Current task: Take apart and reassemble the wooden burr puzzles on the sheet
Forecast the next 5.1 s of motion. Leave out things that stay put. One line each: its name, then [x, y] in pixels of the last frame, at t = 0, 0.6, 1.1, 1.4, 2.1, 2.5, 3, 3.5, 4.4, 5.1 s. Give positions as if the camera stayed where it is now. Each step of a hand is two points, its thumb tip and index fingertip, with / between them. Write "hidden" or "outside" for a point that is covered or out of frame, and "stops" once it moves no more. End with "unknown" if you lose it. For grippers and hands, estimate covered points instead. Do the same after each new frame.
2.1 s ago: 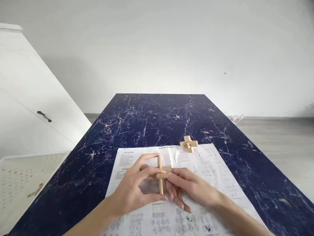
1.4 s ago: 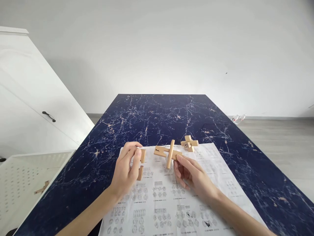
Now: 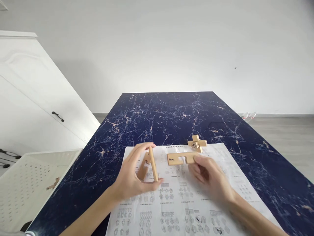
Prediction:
flat notched wooden slat marked 1: [145, 165] [145, 165] [136, 164] [131, 163] [122, 161] [123, 166] stops
flat slotted wooden slat marked 2: [154, 164] [152, 166] [152, 172] [146, 170] [129, 154] [131, 160] stops
flat notched wooden slat marked 3: [184, 158] [168, 173] [160, 170] [152, 165] [137, 147] [139, 155] stops
small pale notched wooden block: [197, 143] [197, 143] [197, 143] [197, 143] [195, 142] [170, 171] [166, 180] [167, 182] [170, 193] [185, 164]
small pale wooden block with logo: [195, 145] [195, 145] [195, 145] [195, 145] [193, 148] [173, 175] [172, 179] [173, 180] [172, 186] [165, 172]
small pale grooved wooden block: [202, 143] [202, 143] [202, 143] [202, 143] [201, 145] [165, 173] [162, 178] [163, 179] [163, 186] [161, 179]
left hand: [162, 178]/[155, 146] [155, 181]/[165, 151] [167, 198]/[170, 155] [158, 172]/[162, 156] [151, 162]/[157, 154] [168, 184]/[164, 153] [174, 205]/[172, 162] [174, 208]/[172, 162] [167, 217]/[172, 164] [171, 196]/[169, 157]
right hand: [192, 155]/[200, 177] [176, 164]/[182, 179] [174, 178]/[169, 179] [181, 167]/[176, 171] [187, 152]/[187, 147] [177, 182]/[177, 189] [175, 185]/[170, 173] [175, 185]/[171, 180] [174, 206]/[168, 177] [178, 177]/[181, 153]

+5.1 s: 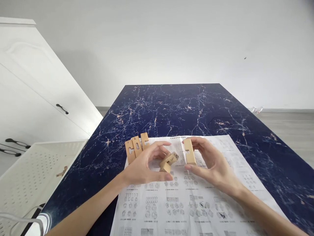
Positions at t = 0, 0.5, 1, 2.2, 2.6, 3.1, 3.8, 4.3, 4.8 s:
small pale notched wooden block: [189, 152] [179, 154] [179, 152] [175, 156] [169, 151] [163, 151] [156, 143] stops
small pale wooden block with logo: [170, 159] [168, 156] [172, 162] [170, 158] [164, 145] [158, 149] [152, 146] stops
small pale grooved wooden block: [166, 165] [168, 162] [171, 168] [165, 161] hidden hidden [147, 148] stops
left hand: [176, 181]/[173, 145] [179, 176]/[170, 144] [180, 180]/[177, 155] [176, 170]/[174, 148] [162, 156]/[173, 144] [167, 156]/[165, 144] [171, 170]/[175, 164] [172, 172]/[175, 168] [172, 172]/[175, 168]
right hand: [183, 164]/[185, 142] [181, 162]/[178, 150] [178, 167]/[181, 169] [181, 161]/[171, 154] [179, 166]/[169, 155] [179, 167]/[172, 160] [179, 169]/[177, 176] [178, 171]/[182, 181] [178, 171]/[181, 180]

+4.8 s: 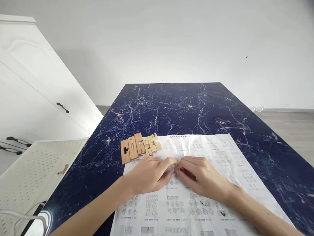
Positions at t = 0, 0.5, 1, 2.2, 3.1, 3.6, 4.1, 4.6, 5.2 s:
flat notched wooden slat marked 1: [126, 151] [126, 151] [126, 151] [126, 151] hidden hidden hidden hidden [174, 169]
flat slotted wooden slat marked 2: [133, 147] [133, 147] [133, 147] [133, 147] [132, 148] [133, 170] [161, 201] [187, 175] [182, 167]
flat notched wooden slat marked 3: [140, 144] [140, 144] [140, 144] [140, 144] [139, 144] [143, 159] [169, 193] [194, 173] [192, 168]
left hand: [172, 171]/[175, 166] [172, 171]/[175, 166] [173, 171]/[176, 166] [173, 170]/[175, 166] [139, 146]/[138, 133] [139, 167]/[140, 148] [167, 205]/[170, 175] [198, 178]/[196, 157] [191, 194]/[184, 146]
right hand: [179, 169]/[181, 179] [178, 169]/[182, 178] [178, 170]/[181, 178] [178, 170]/[181, 178] [178, 170]/[177, 177] [179, 170]/[178, 176] [180, 162]/[179, 168] [191, 144]/[190, 149] [190, 161]/[187, 152]

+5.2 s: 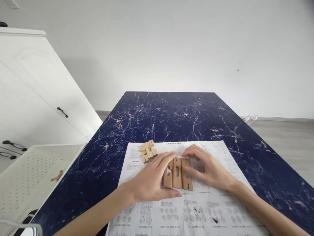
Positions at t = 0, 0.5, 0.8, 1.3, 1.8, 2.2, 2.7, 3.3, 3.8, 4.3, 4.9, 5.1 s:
flat slotted wooden slat marked 2: [177, 173] [177, 173] [177, 172] [177, 178] [177, 177] [179, 176] [178, 174] [177, 171] [173, 165] stops
flat notched wooden slat marked 3: [186, 174] [186, 173] [186, 167] [186, 168] [190, 178] [190, 178] [191, 166] [188, 162] [189, 164] [188, 164] [188, 167] [187, 164]
left hand: [184, 200]/[179, 153] [179, 196]/[178, 157] [179, 196]/[177, 157] [185, 202]/[183, 159] [186, 201]/[184, 159] [187, 202]/[180, 157] [187, 199]/[179, 157] [186, 198]/[178, 154] [181, 193]/[170, 148] [179, 189]/[169, 144] [180, 196]/[171, 144] [178, 192]/[171, 145]
right hand: [185, 167]/[182, 159] [189, 192]/[178, 158] [188, 181]/[180, 151] [185, 168]/[182, 147] [182, 173]/[180, 160] [194, 170]/[182, 164] [198, 173]/[188, 166] [190, 159]/[194, 168] [190, 158]/[195, 172] [190, 159]/[190, 171] [191, 164]/[189, 174] [190, 160]/[191, 172]

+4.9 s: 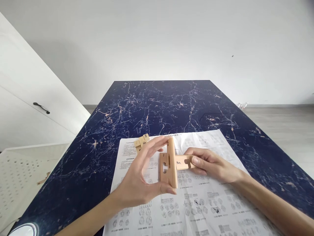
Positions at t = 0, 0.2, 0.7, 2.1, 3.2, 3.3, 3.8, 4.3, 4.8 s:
flat notched wooden slat marked 1: [163, 168] [163, 168] [163, 168] [163, 168] [166, 174] [170, 176] [177, 176] [170, 151] [163, 160]
flat slotted wooden slat marked 2: [172, 163] [170, 162] [173, 165] [179, 171] [189, 148] [190, 148] [192, 144] [191, 143] [189, 144]
flat notched wooden slat marked 3: [187, 162] [185, 159] [183, 161] hidden [183, 142] [184, 141] [186, 137] [184, 136] [183, 137]
left hand: [180, 197]/[167, 138] [178, 193]/[167, 140] [178, 191]/[172, 143] [182, 199]/[180, 153] [164, 165]/[176, 161] [166, 168]/[176, 164] [176, 178]/[172, 178] [171, 158]/[175, 154] [165, 153]/[171, 157]

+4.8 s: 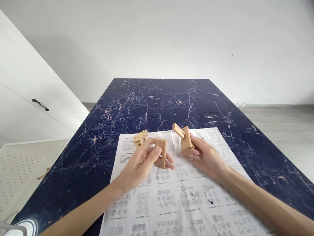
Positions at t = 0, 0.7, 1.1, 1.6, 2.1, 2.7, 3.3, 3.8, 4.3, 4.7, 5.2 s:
flat notched wooden slat marked 1: [160, 153] [172, 154] [171, 151] [174, 149] [173, 155] [175, 158] [176, 158] [173, 152] [175, 155] [178, 161] [176, 158]
flat slotted wooden slat marked 2: [186, 139] [184, 140] [179, 140] [180, 140] [176, 154] [175, 158] [175, 157] [172, 151] [175, 155] [178, 162] [176, 160]
flat notched wooden slat marked 3: [180, 132] [177, 135] [176, 135] [177, 136] [176, 145] [176, 149] [176, 150] [170, 150] [172, 153] stops
left hand: [162, 147]/[168, 151] [163, 151]/[162, 157] [161, 144]/[163, 153] [164, 146]/[165, 153] [167, 149]/[166, 157] [166, 153]/[165, 162] [166, 155]/[162, 166] [164, 149]/[162, 161] [169, 154]/[166, 166] [171, 160]/[162, 173] [170, 158]/[163, 172]
right hand: [188, 133]/[190, 147] [186, 135]/[189, 151] [181, 144]/[173, 148] [180, 149]/[171, 151] [177, 160]/[173, 174] [175, 164]/[180, 180] [177, 165]/[182, 180] [176, 162]/[180, 159] [173, 174]/[172, 155] [174, 174]/[171, 162] [181, 165]/[180, 162]

